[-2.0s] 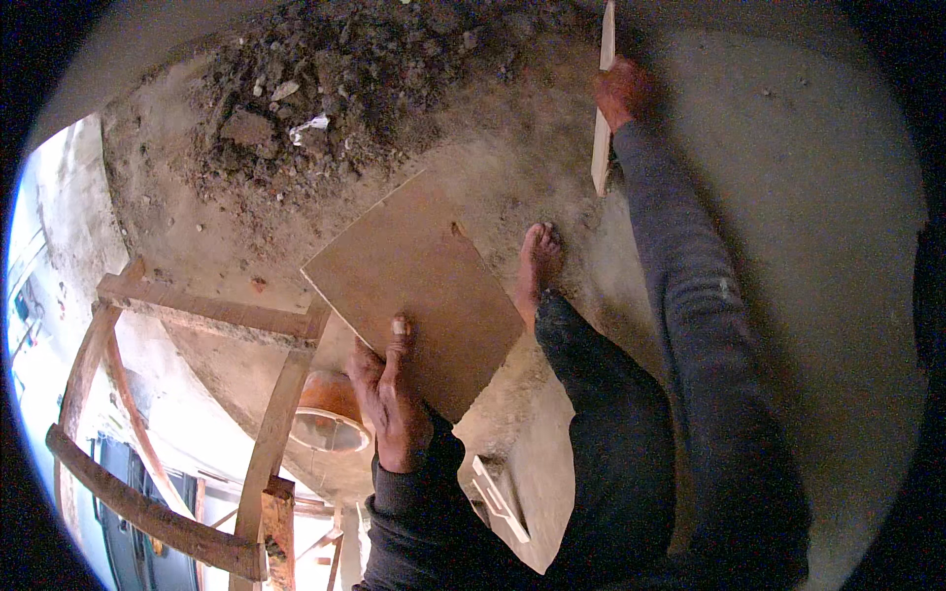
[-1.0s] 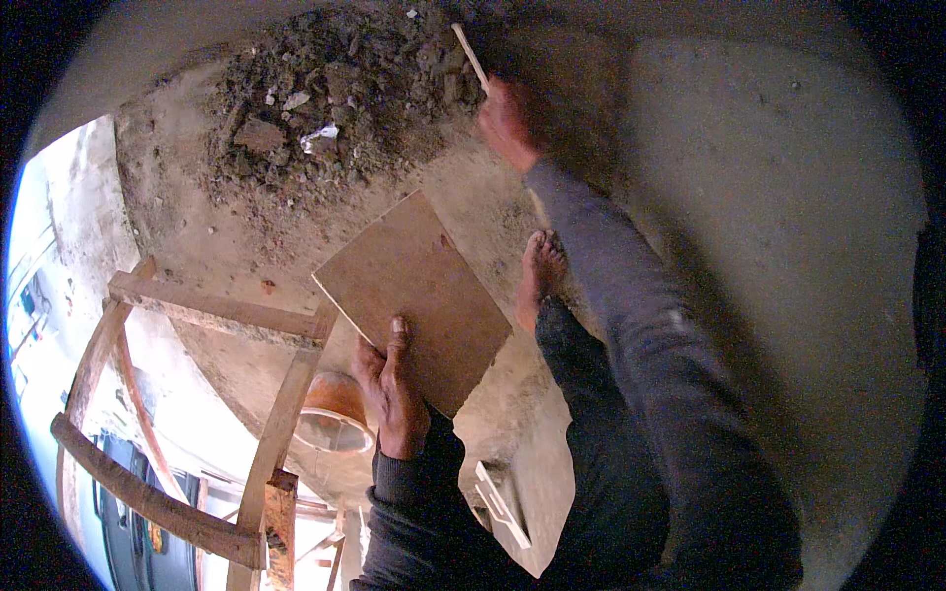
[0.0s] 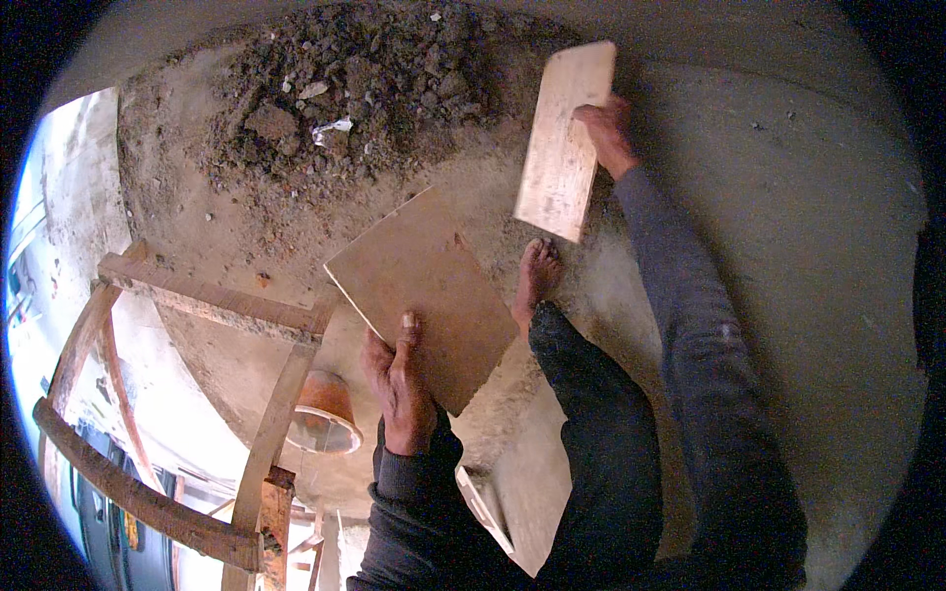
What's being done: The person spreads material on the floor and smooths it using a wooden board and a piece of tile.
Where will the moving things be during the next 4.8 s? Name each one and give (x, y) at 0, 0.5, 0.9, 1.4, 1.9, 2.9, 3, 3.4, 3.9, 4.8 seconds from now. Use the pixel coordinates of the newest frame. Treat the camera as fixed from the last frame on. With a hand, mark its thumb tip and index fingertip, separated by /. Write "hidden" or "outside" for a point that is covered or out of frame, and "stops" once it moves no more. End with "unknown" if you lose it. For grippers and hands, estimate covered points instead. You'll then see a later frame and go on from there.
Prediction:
brown rectangular board: (423, 295) (417, 294) (429, 295) (422, 298) (404, 305) (392, 305) (394, 309) (392, 310) (403, 297) (406, 298)
pale wooden board: (563, 140) (513, 96) (569, 140) (603, 88) (615, 74) (470, 97) (507, 122) (550, 172) (485, 110) (542, 132)
left hand: (408, 318)/(403, 298) (403, 319)/(392, 298) (415, 316)/(404, 298) (406, 325)/(397, 307) (388, 333)/(383, 316) (380, 334)/(375, 317) (380, 336)/(376, 318) (380, 341)/(373, 327) (383, 327)/(374, 313) (390, 324)/(382, 308)
right hand: (577, 106)/(578, 98) (540, 90)/(536, 81) (586, 111)/(590, 101) (601, 78)/(609, 68) (576, 44)/(585, 44) (460, 87)/(464, 76) (501, 99)/(508, 86) (580, 135)/(576, 131) (530, 85)/(529, 82) (563, 93)/(571, 78)

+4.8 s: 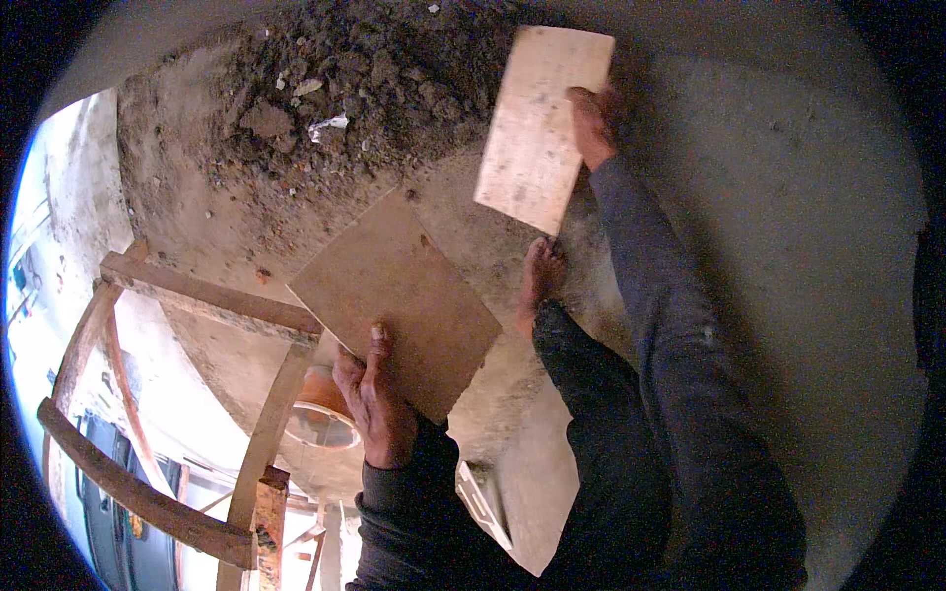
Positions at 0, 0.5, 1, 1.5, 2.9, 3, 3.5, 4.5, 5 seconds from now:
brown rectangular board: (396, 303) (392, 303) (349, 312) (372, 304) stops
pale wooden board: (542, 127) (563, 124) (439, 150) (554, 146) (566, 133) (494, 108) (490, 110) (545, 136) (453, 131)
left hand: (378, 330)/(372, 312) (370, 332)/(370, 311) (338, 345)/(341, 324) (352, 338)/(351, 318) (349, 337)/(348, 326) (351, 333)/(350, 321) stops
right hand: (564, 87)/(573, 71) (551, 82)/(564, 77) (419, 117)/(427, 104) (570, 107)/(571, 104) (580, 79)/(575, 78) (534, 62)/(534, 62) (525, 56)/(533, 55) (567, 89)/(570, 80) (487, 74)/(483, 73)

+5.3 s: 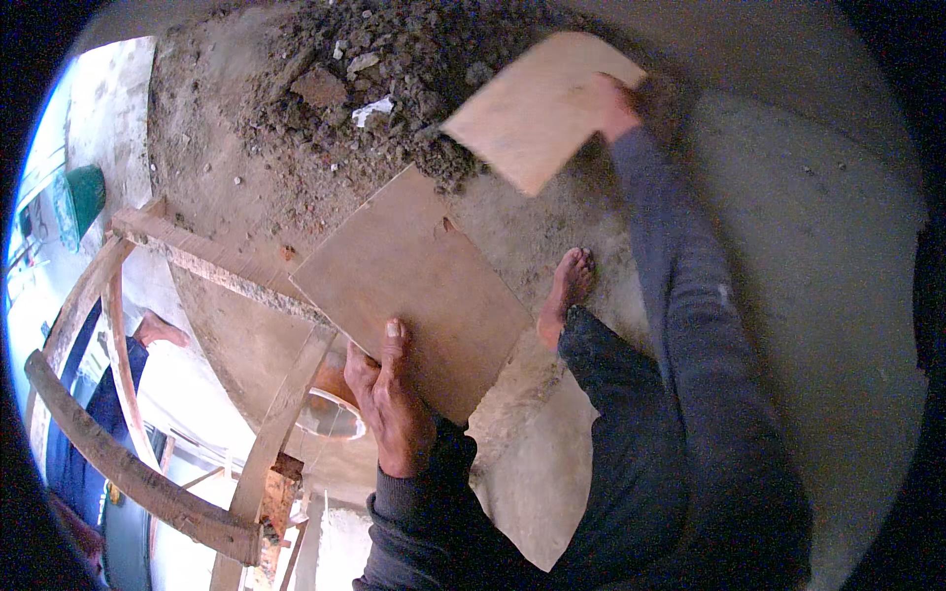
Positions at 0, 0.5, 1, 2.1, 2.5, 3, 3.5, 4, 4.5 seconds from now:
brown rectangular board: (412, 293) (435, 301) (499, 314) (485, 282) (496, 283) (490, 282) (455, 267) (452, 260) (449, 248)
pale wooden board: (541, 109) (605, 133) (623, 103) (542, 81) (647, 84) (587, 70) (535, 70) (496, 43) (572, 32)
left hand: (400, 322)/(403, 311) (422, 326)/(413, 306) (494, 346)/(483, 325) (475, 300)/(458, 279) (484, 299)/(436, 253) (478, 290)/(471, 277) (448, 284)/(438, 261) (444, 283)/(438, 263) (434, 270)/(435, 255)
right hand: (593, 81)/(582, 78) (595, 102)/(598, 88) (617, 99)/(618, 89) (526, 58)/(532, 49) (632, 77)/(630, 71) (571, 58)/(572, 49) (532, 61)/(530, 53) (476, 40)/(470, 30) (540, 28)/(533, 15)

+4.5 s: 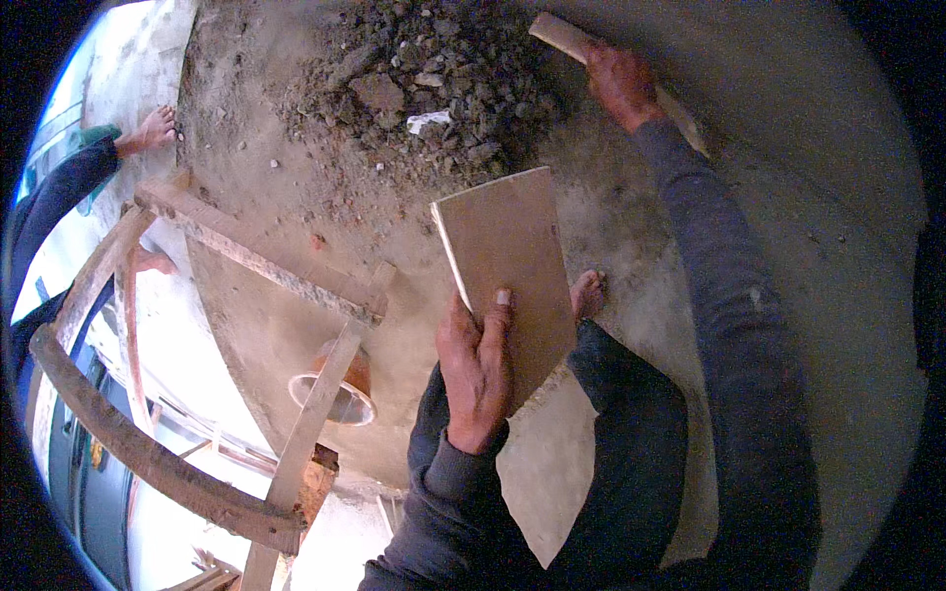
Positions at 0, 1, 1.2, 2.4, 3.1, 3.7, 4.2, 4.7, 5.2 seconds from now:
pale wooden board: (621, 77) (621, 90) (604, 88) (578, 99) (566, 77) (625, 94) (596, 70) (576, 88) (587, 89)
right hand: (592, 68)/(588, 54) (605, 92)/(606, 82) (594, 84)/(598, 74) (569, 90)/(569, 81) (563, 69)/(561, 57) (620, 89)/(626, 74) (590, 50)/(594, 39) (579, 88)/(582, 77) (581, 58)/(590, 51)

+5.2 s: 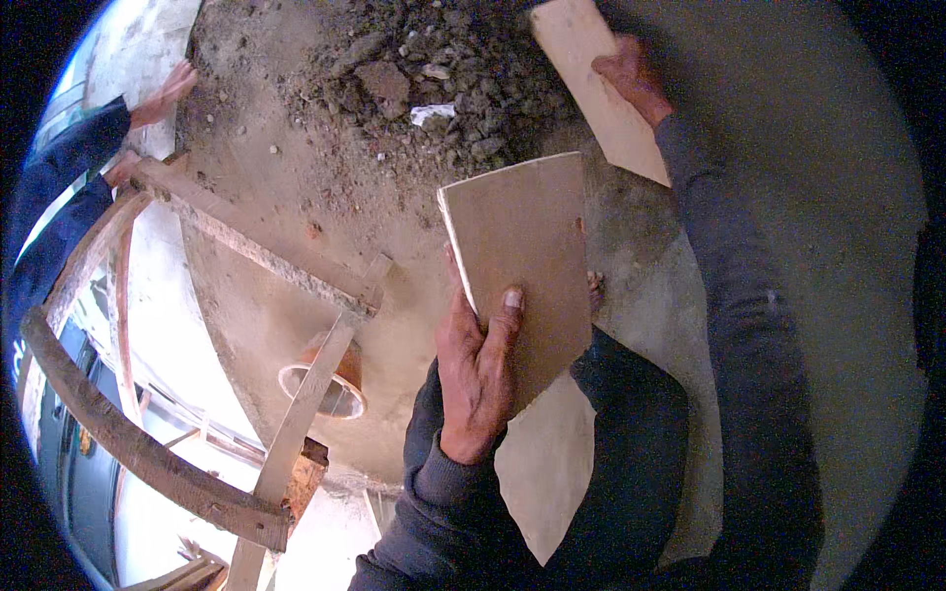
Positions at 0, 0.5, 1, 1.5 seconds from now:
pale wooden board: (603, 92) (561, 66) (614, 63) (594, 57)
left hand: (507, 302)/(488, 270) (525, 295)/(504, 264) (523, 300)/(507, 271) (514, 300)/(496, 267)
right hand: (600, 61)/(609, 54) (544, 55)/(543, 49) (597, 52)/(601, 41) (578, 47)/(584, 45)

